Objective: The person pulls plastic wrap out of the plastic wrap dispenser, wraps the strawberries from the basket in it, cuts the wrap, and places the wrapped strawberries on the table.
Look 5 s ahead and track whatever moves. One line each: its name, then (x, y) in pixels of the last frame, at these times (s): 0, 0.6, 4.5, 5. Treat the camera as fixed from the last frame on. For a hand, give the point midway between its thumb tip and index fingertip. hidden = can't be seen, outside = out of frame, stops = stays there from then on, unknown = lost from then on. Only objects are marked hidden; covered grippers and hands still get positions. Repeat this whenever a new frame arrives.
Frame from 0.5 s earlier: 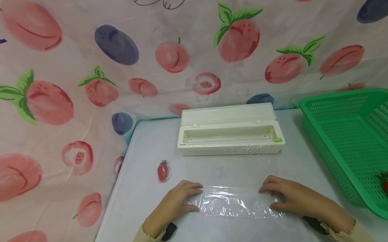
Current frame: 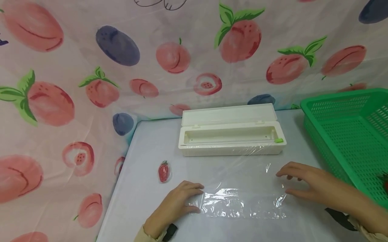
right hand: (281, 186) (306, 167) unknown

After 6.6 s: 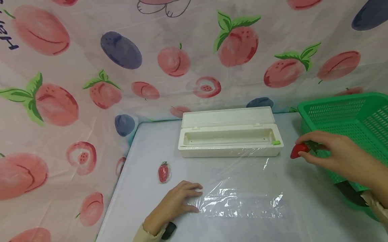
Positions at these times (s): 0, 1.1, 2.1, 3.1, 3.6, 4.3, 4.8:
red strawberry: (299, 151) (248, 173) (230, 191) (230, 198) stops
right hand: (298, 151) (246, 172) (227, 196) (230, 203) (235, 203) (258, 203) (265, 210)

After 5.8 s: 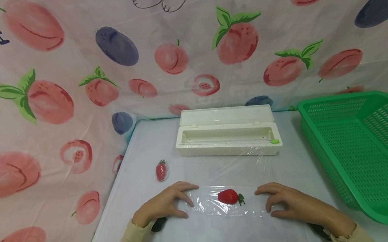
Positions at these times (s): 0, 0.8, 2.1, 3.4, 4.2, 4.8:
red strawberry: (229, 197) (229, 197) (228, 192) (227, 183) (226, 180) (227, 179)
clear plastic wrap sheet: (233, 198) (232, 197) (229, 190) (228, 181) (228, 178) (228, 178)
left hand: (193, 212) (192, 209) (191, 197) (189, 177) (191, 175) (191, 174)
right hand: (270, 214) (268, 210) (266, 196) (264, 176) (261, 173) (261, 172)

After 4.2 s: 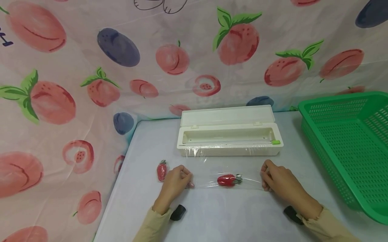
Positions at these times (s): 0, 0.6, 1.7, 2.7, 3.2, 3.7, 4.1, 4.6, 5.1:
red strawberry: (227, 180) (227, 179) (227, 177) (226, 175) (227, 174) (226, 174) (226, 173) (226, 168) (226, 163)
clear plastic wrap sheet: (229, 179) (229, 178) (228, 176) (228, 174) (228, 173) (228, 173) (228, 172) (228, 167) (227, 163)
left hand: (192, 175) (192, 174) (193, 172) (196, 177) (198, 177) (195, 178) (193, 175) (193, 170) (191, 164)
right hand: (262, 173) (262, 172) (262, 173) (260, 175) (260, 178) (260, 177) (260, 177) (261, 170) (261, 164)

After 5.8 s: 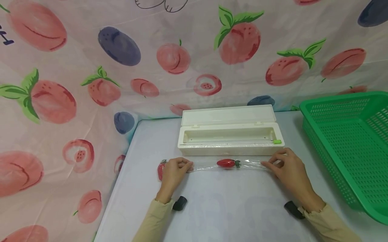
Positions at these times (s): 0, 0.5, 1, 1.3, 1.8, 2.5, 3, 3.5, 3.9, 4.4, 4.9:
clear plastic wrap sheet: (229, 163) (228, 164) (229, 165) (230, 164) (230, 164) (215, 164) stops
left hand: (193, 164) (192, 164) (192, 164) (192, 164) (192, 164) (186, 153) (207, 148) (236, 145) (265, 143) (281, 142) (283, 143)
right hand: (266, 165) (271, 164) (270, 161) (271, 161) (270, 163) (280, 147) (272, 141) stops

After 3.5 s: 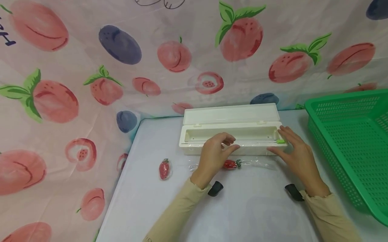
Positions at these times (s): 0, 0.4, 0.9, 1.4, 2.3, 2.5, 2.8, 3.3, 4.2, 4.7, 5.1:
green slide cutter: (281, 141) (281, 141) (281, 141) (281, 141) (278, 143) (277, 143) (272, 143) (253, 142) (227, 143) (208, 144) (205, 143)
left hand: (238, 144) (268, 142) (285, 142) (287, 142) (280, 143) (278, 144) (274, 143) (255, 144) (229, 144) (210, 144) (206, 144)

